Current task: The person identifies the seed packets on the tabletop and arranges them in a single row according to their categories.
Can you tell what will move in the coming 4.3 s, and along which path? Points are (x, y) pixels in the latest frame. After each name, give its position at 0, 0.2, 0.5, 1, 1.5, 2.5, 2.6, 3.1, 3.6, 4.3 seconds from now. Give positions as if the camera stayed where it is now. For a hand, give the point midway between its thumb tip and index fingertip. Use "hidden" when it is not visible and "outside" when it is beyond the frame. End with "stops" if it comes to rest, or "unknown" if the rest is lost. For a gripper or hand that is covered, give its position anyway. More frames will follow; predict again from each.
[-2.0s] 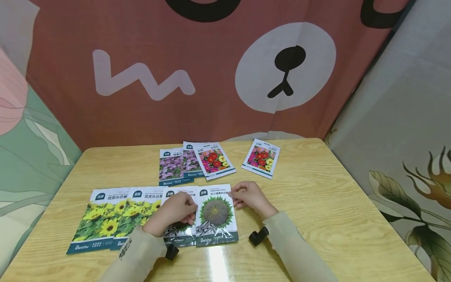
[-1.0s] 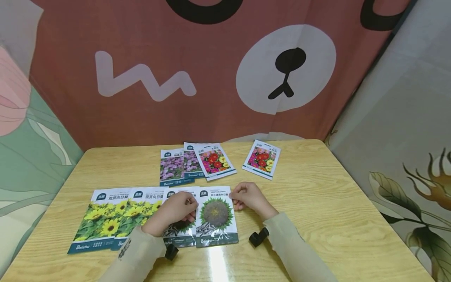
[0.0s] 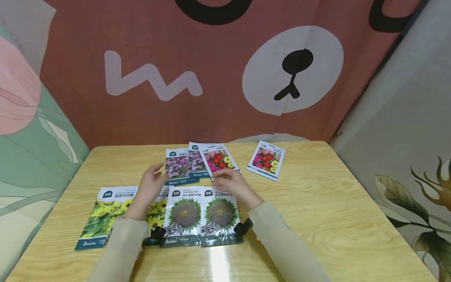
purple flower seed packet: (180, 166) (180, 166) (180, 166) (180, 164) (183, 162) (212, 161) (216, 163) (235, 175) (244, 187) (253, 200)
left hand: (166, 168) (166, 169) (167, 171) (165, 169) (166, 166) (189, 170) (194, 173) (214, 189) (227, 204) (235, 217)
right hand: (215, 177) (206, 177) (199, 177) (199, 176) (198, 177) (234, 159) (239, 159) (257, 163) (264, 173) (270, 178)

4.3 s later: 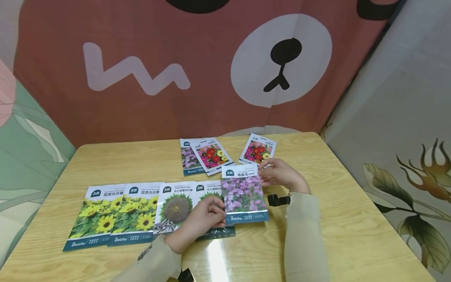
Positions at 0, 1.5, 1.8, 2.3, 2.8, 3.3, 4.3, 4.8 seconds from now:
purple flower seed packet: (244, 193) (244, 207) (245, 207) (240, 203) stops
purple flower seed packet: (190, 157) (190, 157) (190, 157) (190, 157) (190, 157) (190, 157) (190, 157) (176, 156)
left hand: (227, 212) (234, 220) (234, 222) (224, 207) (196, 178) (179, 169) (184, 166) (188, 165)
right hand: (261, 171) (261, 182) (260, 181) (259, 175) (250, 168) (235, 167) (195, 176) (196, 177)

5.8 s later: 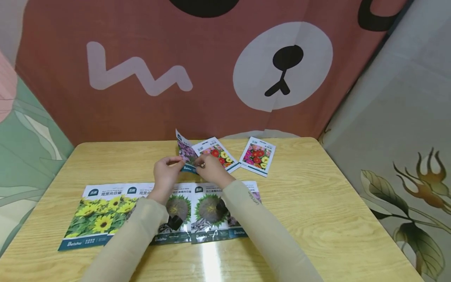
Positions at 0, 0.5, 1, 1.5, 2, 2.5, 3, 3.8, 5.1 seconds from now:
purple flower seed packet: (187, 153) (191, 150) (213, 158) (235, 171) (261, 177) (273, 192) (280, 205) (280, 207) (270, 213)
left hand: (185, 160) (184, 163) (197, 169) (218, 181) (242, 190) (256, 205) (263, 214) (265, 220) (255, 205)
right hand: (196, 166) (205, 161) (233, 156) (255, 163) (276, 166) (286, 173) (287, 186) (288, 188) (289, 181)

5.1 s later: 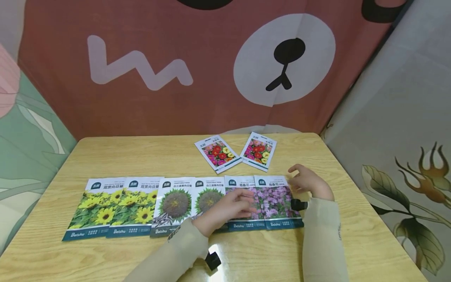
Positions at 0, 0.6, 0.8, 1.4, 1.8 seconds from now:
left hand: (255, 199) (217, 168) (210, 167) (209, 167) unknown
right hand: (290, 177) (276, 164) (268, 162) (240, 151) unknown

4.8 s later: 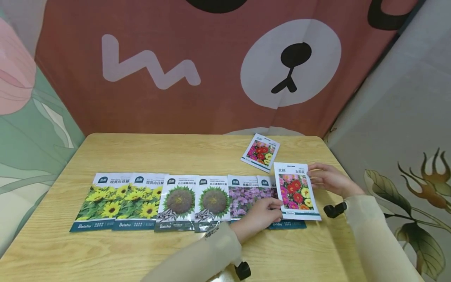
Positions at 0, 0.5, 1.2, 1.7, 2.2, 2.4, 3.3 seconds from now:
red and yellow flower seed packet: (297, 191) (302, 197) (306, 200) stops
left hand: (285, 209) (296, 218) (300, 218) (302, 219) (291, 204) (282, 191) (241, 156)
right hand: (309, 171) (314, 178) (317, 182) (317, 185) (317, 182) (314, 177) (295, 152)

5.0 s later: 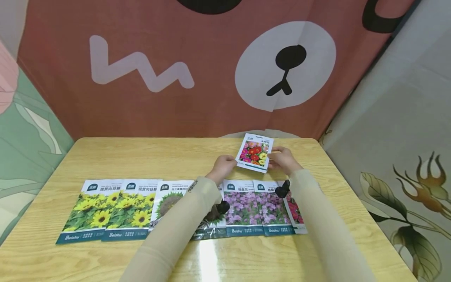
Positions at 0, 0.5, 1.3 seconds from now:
left hand: (238, 160) (246, 166) unknown

